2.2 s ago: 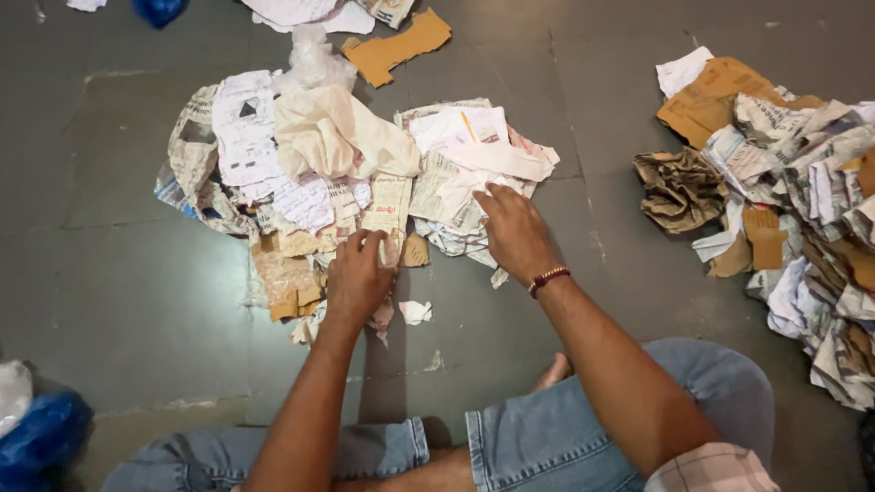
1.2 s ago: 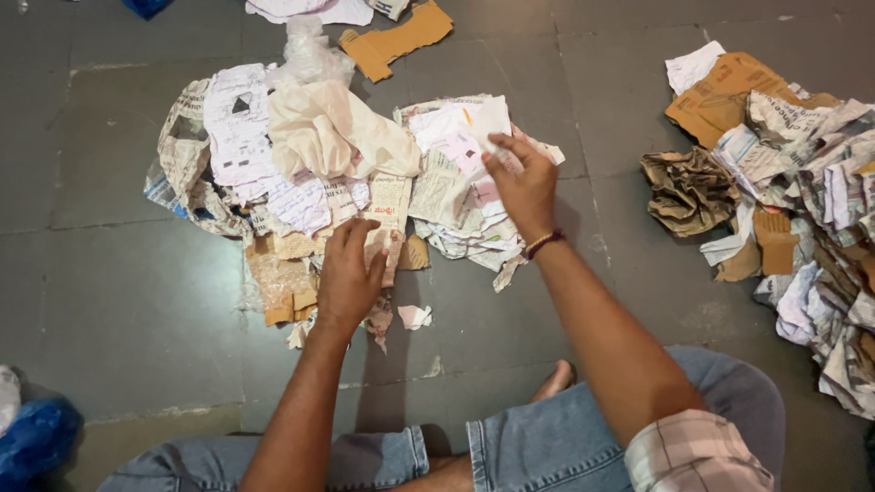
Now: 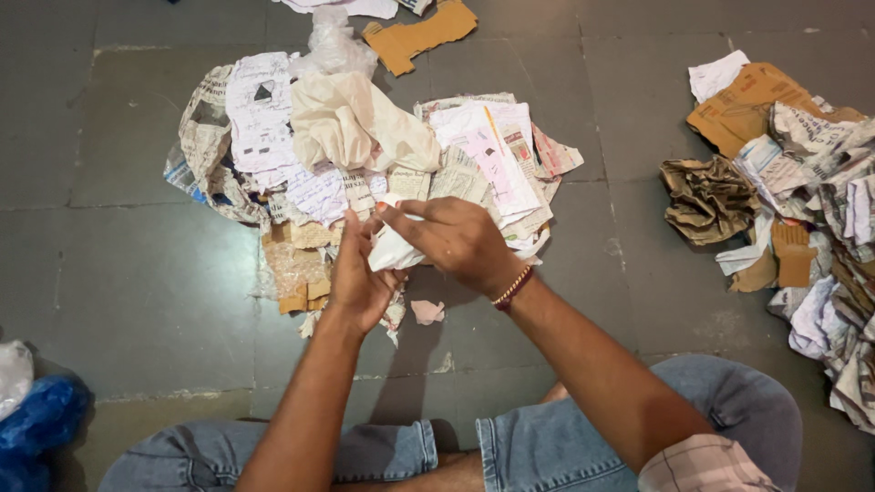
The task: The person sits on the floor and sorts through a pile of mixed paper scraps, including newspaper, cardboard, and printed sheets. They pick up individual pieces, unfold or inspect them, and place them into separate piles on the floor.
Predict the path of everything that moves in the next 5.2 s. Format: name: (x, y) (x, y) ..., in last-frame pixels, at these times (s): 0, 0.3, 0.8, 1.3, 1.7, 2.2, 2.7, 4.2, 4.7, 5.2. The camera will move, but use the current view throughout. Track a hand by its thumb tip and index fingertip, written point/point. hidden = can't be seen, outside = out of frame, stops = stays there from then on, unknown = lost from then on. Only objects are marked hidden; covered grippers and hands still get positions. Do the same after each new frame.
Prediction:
white tissue paper: (394, 242) (392, 234) (395, 224) (403, 234) (402, 251) (399, 245) (446, 178) (824, 123) stops
grey text newspaper scrap: (462, 178) (462, 178) (462, 178) (462, 178) (462, 178) (462, 178) (462, 178) (462, 178) (454, 188) (431, 217)
white printed sheet with orange marks and pink diagram: (489, 157) (489, 157) (489, 157) (489, 157) (489, 157) (489, 157) (489, 157) (489, 157) (491, 162) (460, 242)
left hand: (349, 213)/(395, 208) (389, 227)/(390, 209) (396, 231)/(384, 211) (391, 219)/(381, 196) (393, 223)/(393, 222) (370, 214)/(376, 221) (320, 204)/(344, 211) (322, 201)/(341, 199) (334, 209)/(353, 208) (427, 238)/(369, 180)
right hand: (406, 234)/(384, 208) (430, 234)/(394, 184) (408, 218)/(399, 207) (412, 219)/(408, 221) (405, 224)/(405, 222) (410, 207)/(415, 218) (455, 168)/(464, 176) (589, 153)/(592, 137) (482, 221)/(477, 213) (482, 212)/(475, 206)

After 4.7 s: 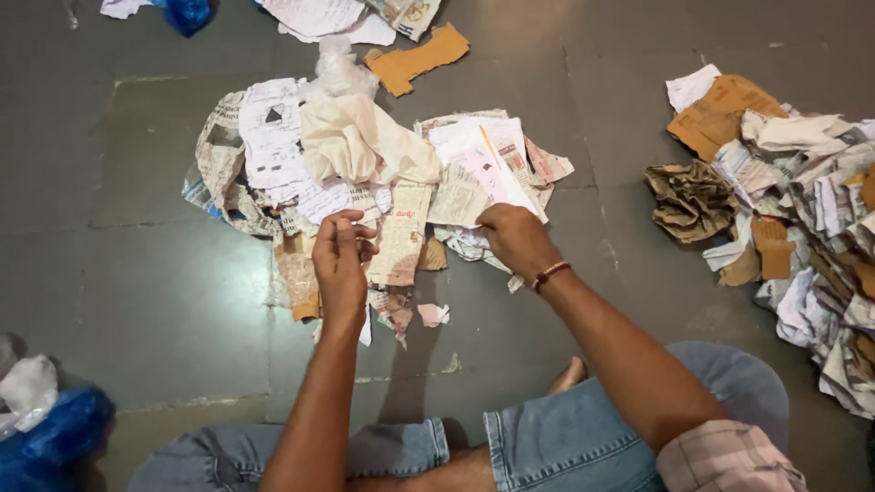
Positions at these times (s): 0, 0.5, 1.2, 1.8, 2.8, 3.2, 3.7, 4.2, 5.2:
grey text newspaper scrap: (458, 198) (440, 223) (504, 131) (462, 218) (435, 230) (432, 226) (424, 239) (430, 245) (431, 268)
white printed sheet with orange marks and pink diagram: (492, 174) (467, 246) (506, 141) (493, 191) stops
left hand: (345, 220)/(362, 219) (434, 245)/(379, 192) (411, 236)/(406, 217) (408, 238)/(404, 219) (430, 258)/(409, 214) (409, 242)/(406, 218) (395, 225)/(399, 219) (411, 233)/(408, 227) (430, 248)/(423, 247)
right hand: (484, 230)/(479, 223) (486, 219)/(478, 215) (500, 199)/(503, 184) (477, 239)/(487, 207) (450, 242)/(446, 196) (449, 238)/(445, 212) (449, 220)/(452, 219) (447, 232)/(446, 227) (433, 248)/(434, 245)

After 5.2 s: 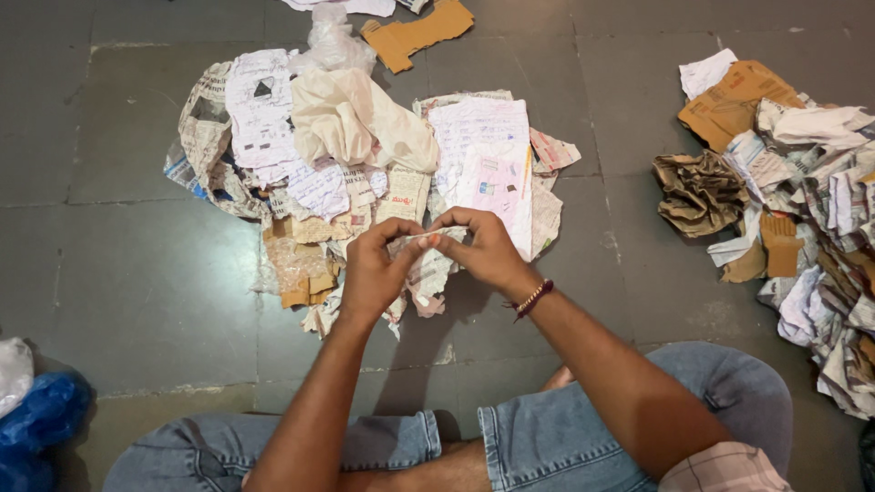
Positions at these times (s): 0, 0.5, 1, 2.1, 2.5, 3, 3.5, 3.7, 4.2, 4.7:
grey text newspaper scrap: (429, 262) (429, 243) (398, 243) outside outside outside outside outside outside hidden
white printed sheet with orange marks and pink diagram: (495, 180) (495, 180) (495, 180) (495, 180) (495, 180) (495, 180) (495, 180) (495, 180) (495, 180) (476, 187)
left hand: (428, 240)/(420, 238) (402, 224)/(396, 232) (372, 217)/(374, 215) (356, 218)/(356, 217) (356, 218)/(355, 222) (377, 226)/(374, 221) (384, 225)/(381, 221) (389, 221)/(386, 219) (401, 221)/(396, 216) (397, 222)/(391, 218)
right hand: (431, 239)/(432, 236) (454, 216)/(453, 218) (466, 198)/(470, 185) outside (832, 212)/outside (810, 218)/outside (666, 141)/(704, 108) (528, 194)/(540, 138) (482, 253)/(486, 194) (505, 182)/(503, 174)

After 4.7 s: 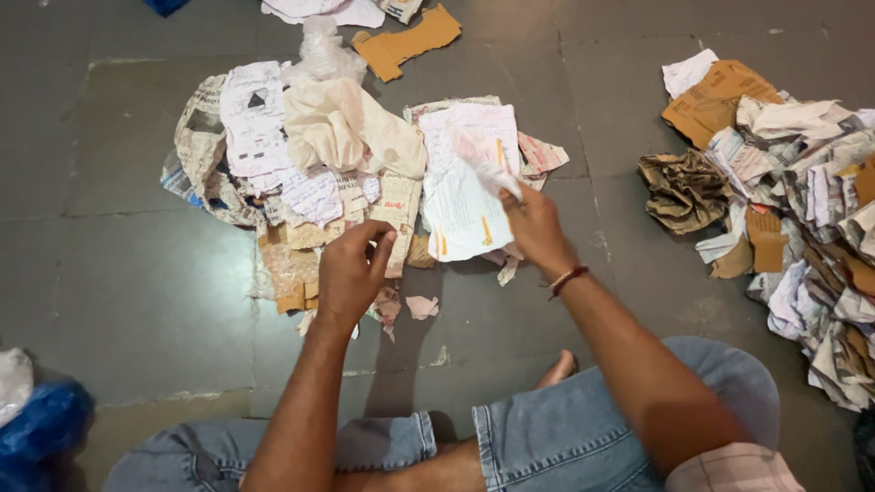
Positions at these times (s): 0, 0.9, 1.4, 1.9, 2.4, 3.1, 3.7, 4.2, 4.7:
white printed sheet with orange marks and pink diagram: (472, 198) (426, 233) (438, 247) (427, 259) (441, 230) (436, 252) (431, 260) (447, 256) (446, 260)
left hand: (394, 234)/(389, 231) (367, 224)/(368, 206) (353, 214)/(377, 202) (412, 262)/(419, 245) (407, 232)/(383, 196) (366, 222)/(381, 209) (403, 233)/(400, 228) (408, 243)/(398, 214) (410, 231)/(399, 231)
right hand: (501, 193)/(498, 185) (473, 236)/(465, 214) (493, 219)/(492, 218) (452, 267)/(445, 211) (468, 228)/(460, 216) (482, 232)/(473, 232) (460, 231)/(457, 234) (470, 229)/(471, 222) (466, 221)/(469, 214)

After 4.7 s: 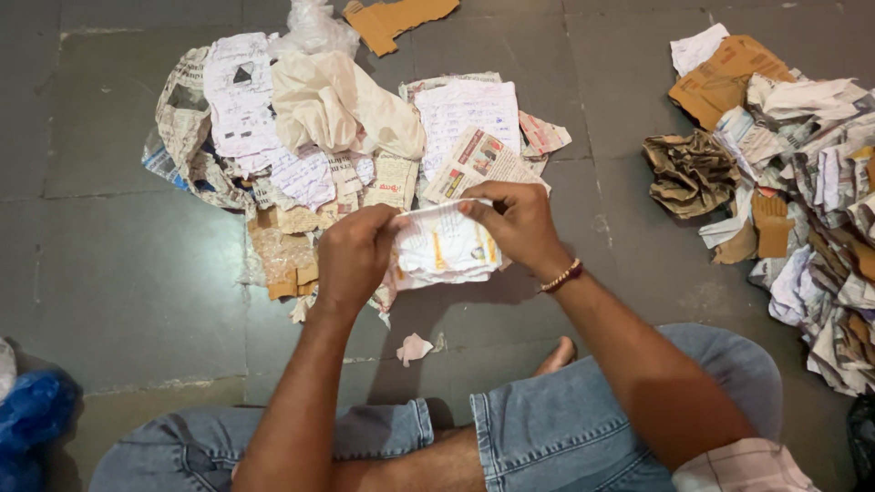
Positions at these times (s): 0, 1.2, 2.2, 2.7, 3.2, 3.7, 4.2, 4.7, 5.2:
white printed sheet with orange marks and pink diagram: (443, 246) (424, 213) (386, 199) (453, 181) (863, 104) outside outside outside outside
left hand: (405, 217)/(394, 217) (405, 230)/(397, 199) (363, 202)/(369, 188) (368, 210)/(395, 219) (414, 275)/(409, 261) (391, 256)/(389, 242) (367, 256)/(366, 244) (374, 257)/(375, 241) (409, 308)/(406, 287)
right hand: (463, 207)/(466, 199) (444, 216)/(438, 206) (469, 205)/(435, 187) (468, 201)/(473, 178) (835, 118)/outside outside (859, 156)/outside outside (807, 93)/(821, 75)

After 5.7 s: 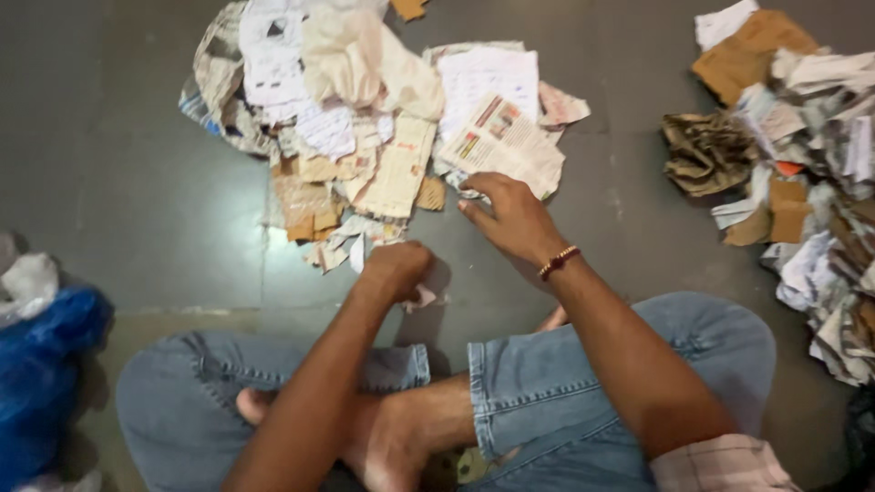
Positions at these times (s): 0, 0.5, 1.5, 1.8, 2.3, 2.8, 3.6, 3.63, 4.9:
small pale pink paper scrap: (422, 295) (424, 212) (702, 81) (794, 138) hidden hidden hidden hidden hidden
newspaper piece with red photos: (502, 146) (502, 146) (502, 146) (502, 146) (502, 146) (495, 150) (446, 161) (441, 162) (444, 231)
left hand: (412, 300)/(415, 275) (420, 212)/(405, 210) (395, 191)/(396, 185) (391, 194)/(391, 186) (386, 184)/(388, 175) (391, 190)/(392, 179) (408, 194)/(420, 180) (410, 193)/(419, 180) (428, 207)/(419, 180)
right hand: (464, 207)/(467, 188) (438, 217)/(430, 194) (704, 85)/(720, 79) (792, 132)/(800, 136) (713, 119)/(713, 114) (500, 222)/(502, 163) (496, 160)/(470, 162) (491, 162)/(467, 164) (466, 206)/(457, 207)

